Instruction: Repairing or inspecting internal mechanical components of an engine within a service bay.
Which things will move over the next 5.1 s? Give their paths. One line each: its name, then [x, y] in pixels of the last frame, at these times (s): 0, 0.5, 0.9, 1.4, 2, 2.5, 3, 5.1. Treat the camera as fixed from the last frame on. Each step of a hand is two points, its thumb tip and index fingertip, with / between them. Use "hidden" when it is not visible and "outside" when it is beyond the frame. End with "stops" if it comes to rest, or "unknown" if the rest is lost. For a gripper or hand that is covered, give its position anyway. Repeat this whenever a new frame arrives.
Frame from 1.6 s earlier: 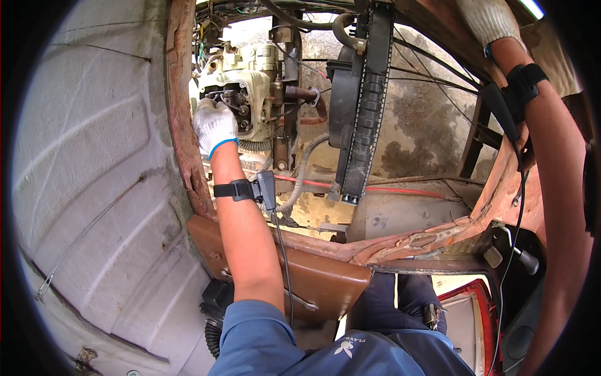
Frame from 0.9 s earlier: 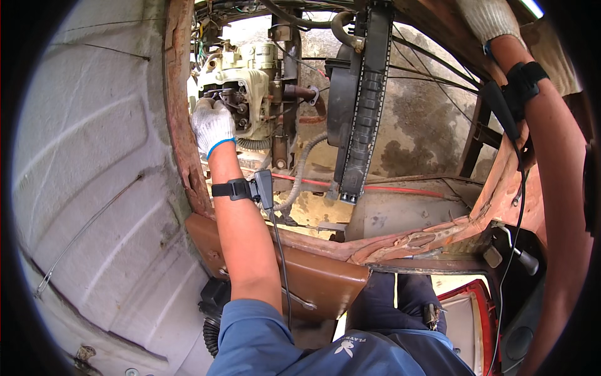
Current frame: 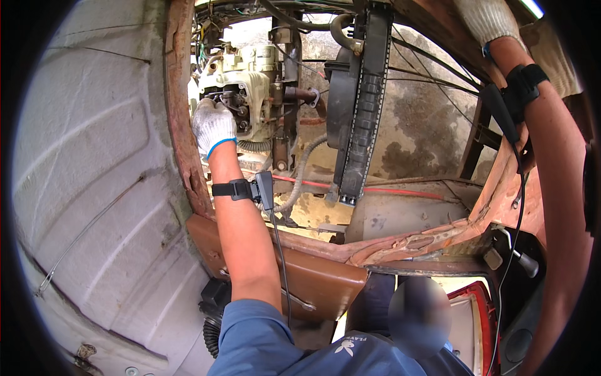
left hand: [217, 102]/[213, 106] [217, 102]/[213, 106] [218, 102]/[215, 105] [218, 103]/[215, 107] [218, 110]/[216, 102] [201, 114]/[194, 91] [200, 114]/[192, 91] [200, 114]/[193, 104]
right hand: outside outside outside outside outside [361, 18]/[357, 3] [224, 101]/[226, 94] [212, 93]/[204, 83]

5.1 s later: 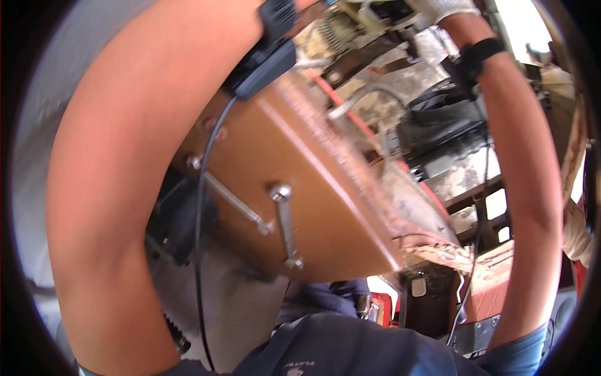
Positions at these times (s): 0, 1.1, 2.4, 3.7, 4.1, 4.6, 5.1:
right hand: outside outside [420, 3]/outside outside outside outside outside

